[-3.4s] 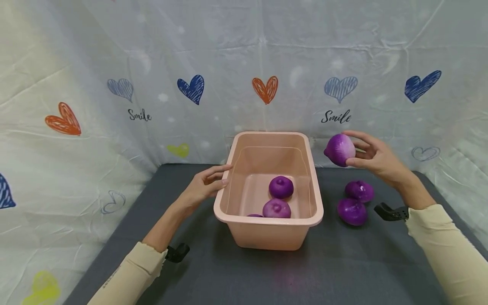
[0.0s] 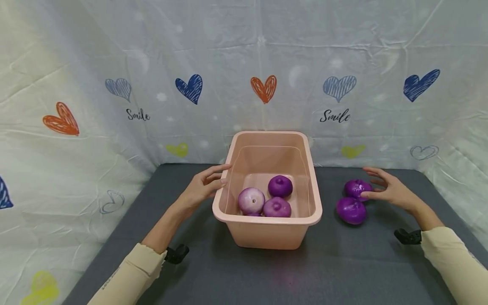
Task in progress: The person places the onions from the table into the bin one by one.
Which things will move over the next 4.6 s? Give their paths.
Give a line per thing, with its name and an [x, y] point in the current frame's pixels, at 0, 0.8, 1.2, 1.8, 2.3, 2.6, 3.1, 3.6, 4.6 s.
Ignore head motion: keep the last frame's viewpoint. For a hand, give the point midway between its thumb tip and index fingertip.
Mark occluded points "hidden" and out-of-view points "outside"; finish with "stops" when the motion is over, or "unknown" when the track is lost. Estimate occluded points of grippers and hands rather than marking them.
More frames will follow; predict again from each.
glossy purple onion: [358, 190] [357, 189] [358, 189] [366, 178] [371, 175] [369, 170] [352, 161] [337, 155] [296, 152]
right hand: [345, 179] [337, 185] [338, 184] [348, 172] [354, 170] [353, 165] [337, 155] [323, 150] [281, 148]

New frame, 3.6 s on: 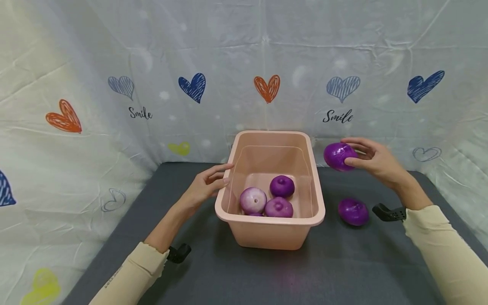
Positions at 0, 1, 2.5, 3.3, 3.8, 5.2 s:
glossy purple onion: [340, 156] [299, 152] [290, 190] stops
glossy purple onion: [354, 212] [354, 212] [354, 212] [354, 212] [352, 211] [367, 190]
right hand: [325, 151] [284, 148] [337, 175] [335, 201] [328, 205] [346, 184]

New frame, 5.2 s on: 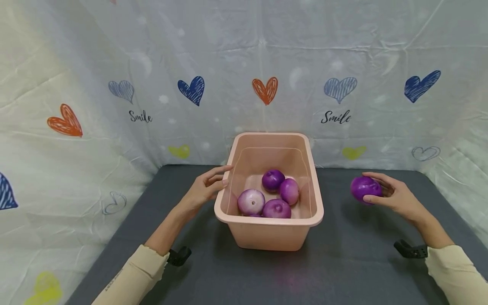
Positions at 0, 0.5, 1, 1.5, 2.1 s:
glossy purple onion: [366, 190] [363, 178] [347, 163] [329, 153] [305, 153]
right hand: [345, 185] [342, 172] [325, 158] [309, 150] [286, 151]

